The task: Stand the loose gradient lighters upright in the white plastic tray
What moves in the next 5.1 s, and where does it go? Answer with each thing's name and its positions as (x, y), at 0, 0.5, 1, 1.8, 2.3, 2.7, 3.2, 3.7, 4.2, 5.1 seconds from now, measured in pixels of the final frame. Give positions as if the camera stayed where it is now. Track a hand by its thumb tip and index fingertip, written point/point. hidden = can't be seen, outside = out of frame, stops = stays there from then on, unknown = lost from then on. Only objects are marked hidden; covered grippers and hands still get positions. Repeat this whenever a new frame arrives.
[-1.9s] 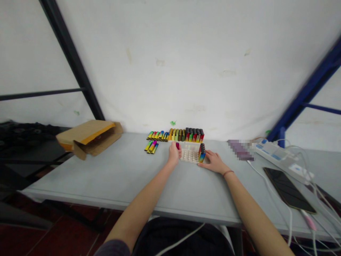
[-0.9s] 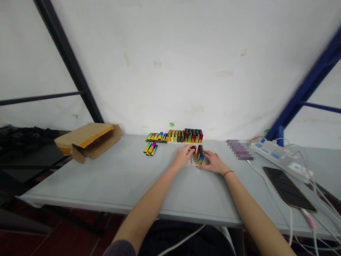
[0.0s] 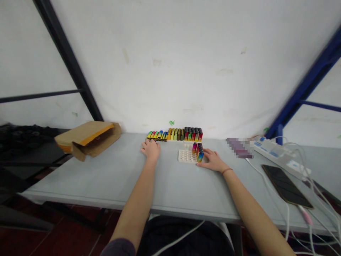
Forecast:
magenta gradient lighter: (156, 141) (161, 136) (175, 143) (173, 145) (174, 146) (182, 147) (192, 148) (195, 149) stops
blue gradient lighter: (153, 148) (153, 148) (153, 148) (153, 148) (153, 148) (153, 148) (153, 148) (153, 148) (158, 147) (165, 145)
left hand: (157, 144)/(156, 142) (164, 137)/(160, 134) (174, 135)/(176, 142) (171, 136)/(174, 146) (170, 138)/(175, 147) unknown

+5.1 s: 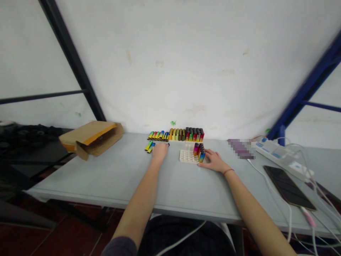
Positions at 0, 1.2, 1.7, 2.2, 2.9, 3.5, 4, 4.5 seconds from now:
blue gradient lighter: (166, 145) (173, 144) (173, 145) (182, 147) (195, 150) stops
blue gradient lighter: (151, 147) (151, 147) (151, 147) (151, 147) (151, 147) (151, 147) (157, 146) (173, 143)

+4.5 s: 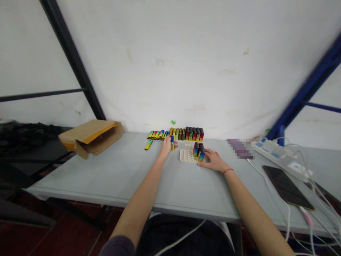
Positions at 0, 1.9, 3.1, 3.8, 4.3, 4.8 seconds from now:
blue gradient lighter: (173, 142) (175, 142) (196, 154) stops
green gradient lighter: (148, 145) (148, 145) (148, 145) (166, 141) (177, 144) (182, 145)
left hand: (171, 135)/(173, 139) (176, 138)/(179, 141) (166, 139)/(169, 136) (168, 144)/(166, 143) (174, 136)/(178, 146) unknown

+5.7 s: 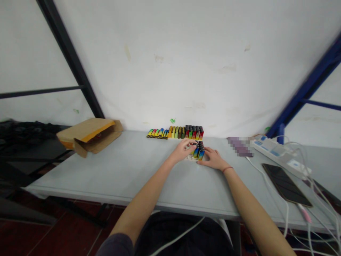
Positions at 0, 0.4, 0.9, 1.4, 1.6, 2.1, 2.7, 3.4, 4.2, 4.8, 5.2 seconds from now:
green gradient lighter: (191, 144) (194, 151) (196, 153) stops
blue gradient lighter: (164, 132) (164, 132) (164, 132) (164, 133) (164, 134) (163, 135) (165, 147) (176, 141) (172, 144) (170, 147) (170, 147)
blue gradient lighter: (161, 132) (161, 132) (161, 132) (161, 132) (161, 132) (161, 132) (163, 145) (160, 147) stops
left hand: (196, 146)/(196, 145) (199, 151)/(199, 149) (195, 149)/(194, 147) (165, 138)/(164, 131) (165, 139)/(167, 134) (159, 138)/(162, 135) (166, 150)/(164, 149) (180, 139)/(180, 142) unknown

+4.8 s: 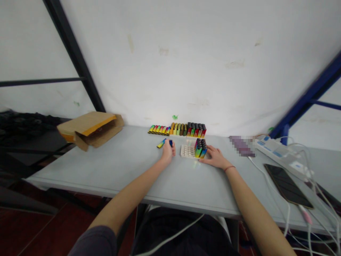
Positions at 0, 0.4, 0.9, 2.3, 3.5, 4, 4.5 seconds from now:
blue gradient lighter: (171, 144) (171, 143) (182, 134) (192, 143) stops
blue gradient lighter: (161, 144) (161, 144) (161, 144) (163, 141) hidden (174, 139) (177, 138)
left hand: (170, 139)/(171, 145) (170, 137)/(172, 145) (186, 133)/(185, 135) (166, 141)/(164, 140) unknown

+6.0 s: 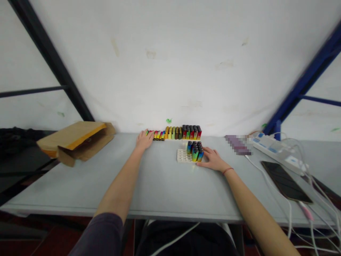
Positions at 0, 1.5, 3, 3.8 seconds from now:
green gradient lighter: hidden hidden (139, 139) (174, 137)

